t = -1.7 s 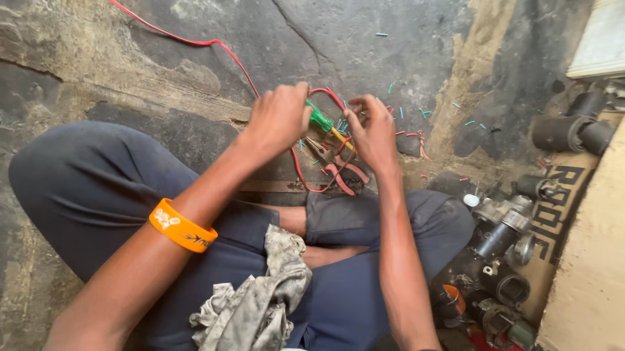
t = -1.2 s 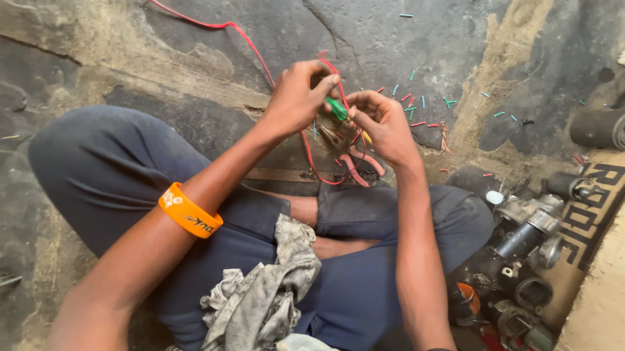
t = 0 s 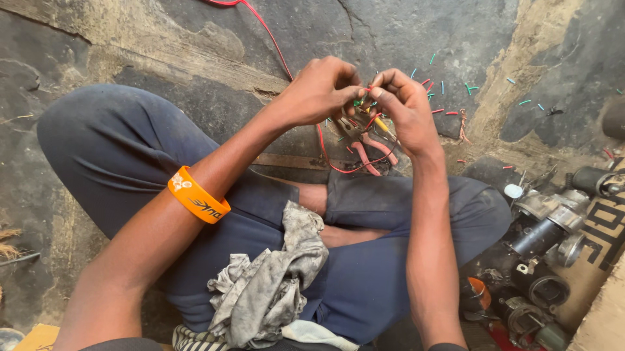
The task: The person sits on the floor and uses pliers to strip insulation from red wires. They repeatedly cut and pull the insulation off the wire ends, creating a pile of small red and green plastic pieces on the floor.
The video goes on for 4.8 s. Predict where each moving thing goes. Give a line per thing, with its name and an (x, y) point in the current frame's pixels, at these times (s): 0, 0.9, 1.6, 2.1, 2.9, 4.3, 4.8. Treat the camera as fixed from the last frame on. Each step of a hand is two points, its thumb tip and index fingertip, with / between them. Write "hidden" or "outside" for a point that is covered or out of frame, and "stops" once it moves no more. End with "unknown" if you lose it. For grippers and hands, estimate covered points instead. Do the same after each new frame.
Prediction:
red wire: (368, 92) (388, 95) (398, 99) (406, 86) (387, 103) (452, 66) (481, 112)
red wire: (266, 29) (274, 42) (281, 55) (282, 56) (287, 60) (392, 57) (270, 69)
left hand: (362, 89)/(357, 95) (363, 103)/(350, 102) (365, 108)/(361, 108) (377, 76)/(366, 88) (381, 112)/(372, 123) (353, 48)/(345, 92) unknown
right hand: (375, 89)/(373, 89) (389, 83)/(410, 79) (405, 84)/(421, 82) (425, 74)/(427, 64) (387, 81)/(386, 88) (497, 63)/(479, 80) outside

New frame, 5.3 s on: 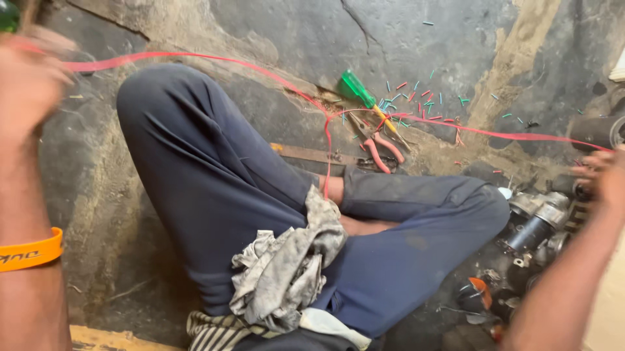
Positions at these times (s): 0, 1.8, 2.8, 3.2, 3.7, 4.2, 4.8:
pink-handled pliers: (374, 141) (374, 141) (374, 141) (374, 141) (374, 141) (374, 141) (388, 149)
dirty grey rag: (286, 265) (286, 265) (300, 260) (299, 220) (258, 237) (250, 293) (262, 292)
red wire: (439, 124) (536, 95) (296, 118) (296, 118) (296, 118) (296, 118) (306, 96)
red wire: (195, 56) (148, 47) (157, 13) stops
left hand: (66, 48)/(66, 47) (156, 44)/(116, 21) (317, 248)/(324, 230) (346, 251)/(344, 182) (263, 266)/(286, 233) (251, 317)/(267, 301) (385, 140)/(392, 132)
right hand: (583, 157)/(591, 161) (575, 127)/(552, 125) (400, 264)/(378, 232) (330, 218)/(303, 204) (303, 227)/(298, 212) (434, 152)/(439, 138) (378, 154)/(395, 140)

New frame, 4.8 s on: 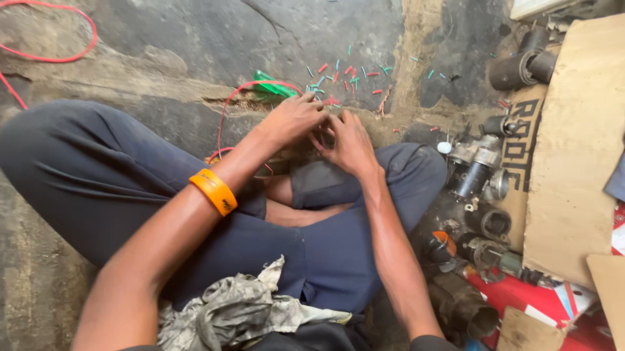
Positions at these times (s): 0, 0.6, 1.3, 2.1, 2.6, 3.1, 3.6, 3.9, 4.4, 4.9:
pink-handled pliers: (325, 135) (335, 134) (315, 110) (320, 95) (318, 93) (316, 94) (316, 132) (330, 128) (311, 103) (303, 97)
red wire: (227, 102) (219, 99) (240, 142) (208, 101) (209, 102) (208, 109) (222, 110) (199, 170) (244, 162) (217, 112)
left hand: (319, 126)/(324, 117) (310, 121)/(321, 116) (277, 53)/(274, 52) (298, 71)/(295, 70) (307, 91)/(297, 83) (309, 91)/(305, 82) (310, 120)/(307, 113) (311, 127)/(313, 126) (294, 104)/(290, 100) (295, 90)/(286, 94)
right hand: (315, 142)/(328, 124) (340, 150)/(346, 122) (319, 107)/(302, 113) (318, 116)/(307, 91) (315, 116)/(304, 96) (317, 116)/(306, 97) (319, 138)/(307, 114) (330, 159)/(316, 131) (309, 127)/(295, 98) (302, 118)/(293, 99)

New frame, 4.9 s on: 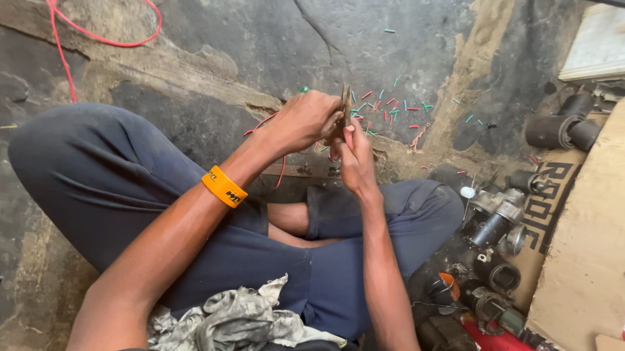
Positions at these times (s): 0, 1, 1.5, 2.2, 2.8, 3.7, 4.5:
pink-handled pliers: (345, 122) (368, 124) (338, 134) (384, 129) (377, 134) (330, 160) (323, 148)
red wire: (262, 124) (275, 134) (255, 133) (289, 110) (283, 138) (244, 138) (244, 138)
left hand: (341, 117)/(330, 118) (356, 175)/(365, 173) (327, 104)/(325, 103) (269, 129)/(271, 125) (139, 211)/outside (349, 140)/(339, 141) (295, 83)/(367, 127)
right hand: (340, 143)/(335, 123) (354, 131)/(353, 131) (338, 151)/(332, 123) (370, 145)/(370, 128) (366, 152)/(365, 129) (321, 169)/(316, 148) (434, 211)/(458, 197)

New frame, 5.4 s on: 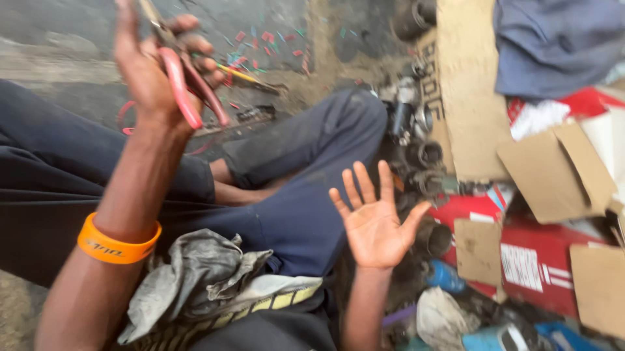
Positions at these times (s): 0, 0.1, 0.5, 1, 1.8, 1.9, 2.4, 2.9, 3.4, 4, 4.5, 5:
pink-handled pliers: (176, 59) (187, 58) (205, 67) (174, 58) (195, 64) (198, 65) (190, 65) (192, 64) (195, 67) (204, 72) (239, 70) (245, 64)
dirty grey rag: (195, 278) (195, 278) (195, 278) (195, 278) (195, 278) (195, 278) (179, 285) (183, 270) (180, 270) (190, 241) (190, 241) (203, 250)
left hand: (111, 3)/(192, 23) (120, 0)/(192, 19) (150, 12)/(212, 28) (129, 10)/(187, 29) (159, 23)/(204, 37) (167, 27)/(206, 37) (157, 28)/(194, 35) (157, 20)/(200, 35) (163, 17)/(203, 40) (172, 24)/(209, 43) (222, 116)/(208, 75) (190, 262)/(209, 235)
right hand: (422, 202)/(377, 164) (432, 214)/(382, 166) (407, 165)/(351, 131) (353, 129)/(388, 118) (340, 121)/(364, 101) (322, 151)/(333, 132) (178, 266)/(171, 254) (206, 256)/(177, 250) (171, 250)/(188, 236) (283, 45)/(240, 52) (249, 64)/(232, 71) (257, 56)/(236, 63)

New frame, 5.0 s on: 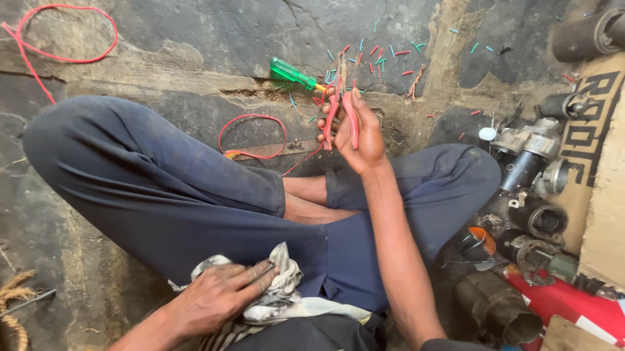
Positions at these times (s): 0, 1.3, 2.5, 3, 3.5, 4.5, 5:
pink-handled pliers: (341, 99) (363, 96) (334, 97) (329, 95) (330, 96) (323, 106) (331, 96)
dirty grey rag: (259, 288) (249, 295) stops
red wire: (249, 117) (233, 120) (232, 118) stops
left hand: (245, 296)/(268, 271) (305, 66)/(299, 66) (327, 94)/(324, 93) (322, 93)/(316, 97) (320, 95)/(315, 94) (317, 64)/(322, 58) (316, 69)/(317, 65)
right hand: (358, 93)/(332, 95) (354, 99)/(349, 83) (329, 111)/(331, 85) (326, 112)/(326, 89) (325, 112)/(325, 91) (319, 111)/(314, 108) (325, 110)/(323, 103)

